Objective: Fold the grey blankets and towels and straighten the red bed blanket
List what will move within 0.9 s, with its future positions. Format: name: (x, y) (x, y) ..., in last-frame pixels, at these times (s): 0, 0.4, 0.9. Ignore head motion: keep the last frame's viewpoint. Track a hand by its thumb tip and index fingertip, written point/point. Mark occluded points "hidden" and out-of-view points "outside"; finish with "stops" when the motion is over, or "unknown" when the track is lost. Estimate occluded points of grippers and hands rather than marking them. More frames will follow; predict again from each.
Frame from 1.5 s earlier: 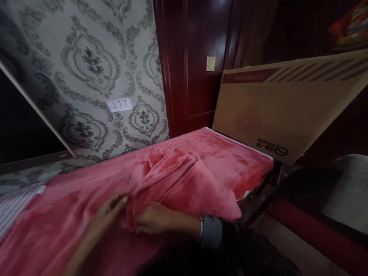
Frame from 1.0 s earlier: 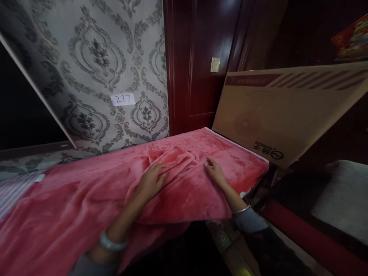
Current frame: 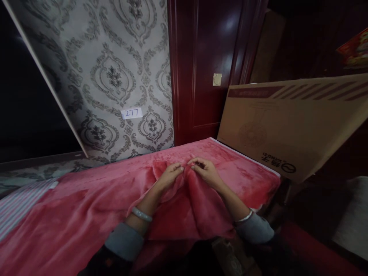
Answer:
left hand: (187, 169)/(185, 170) (184, 173)/(186, 172) (141, 195)/(142, 192)
right hand: (191, 166)/(188, 165) (191, 163)/(188, 163) (216, 140)/(214, 138)

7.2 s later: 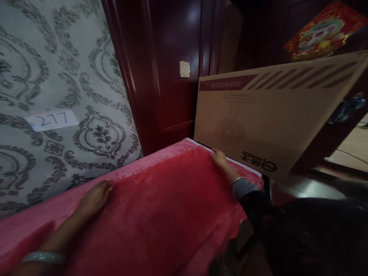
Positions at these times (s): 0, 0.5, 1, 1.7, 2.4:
red plush blanket: (135, 226) (142, 222) (144, 212) (151, 209) (141, 208)
right hand: (212, 154)/(210, 150) (204, 152)/(206, 152) (205, 150)/(206, 150) (182, 151)/(180, 152) (221, 162)/(218, 159)

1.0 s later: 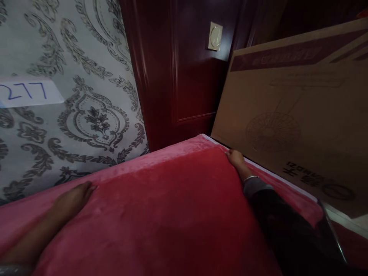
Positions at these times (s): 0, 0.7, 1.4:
red plush blanket: (144, 226) (154, 222) (140, 225)
left hand: (93, 185)/(92, 185) (123, 172)/(123, 175) (149, 186)/(150, 181)
right hand: (226, 151)/(226, 150) (197, 150)/(194, 151) (252, 171)/(246, 165)

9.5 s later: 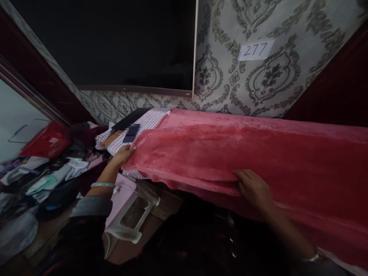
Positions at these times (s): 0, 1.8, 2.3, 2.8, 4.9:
red plush blanket: (247, 159) (248, 169) (242, 166) (234, 162) (235, 154)
right hand: (241, 179)/(231, 173) (309, 206)/(293, 183) unknown

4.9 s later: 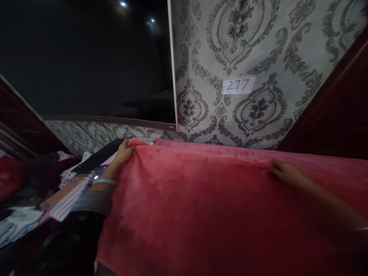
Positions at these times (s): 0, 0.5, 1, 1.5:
red plush blanket: (241, 215) (241, 206) (231, 195) (230, 196)
left hand: (138, 147)/(136, 143) (144, 141)/(144, 137) (145, 148)/(143, 149) (127, 176)/(126, 174)
right hand: (271, 167)/(269, 169) (259, 156)/(256, 155) (252, 161)/(250, 162) unknown

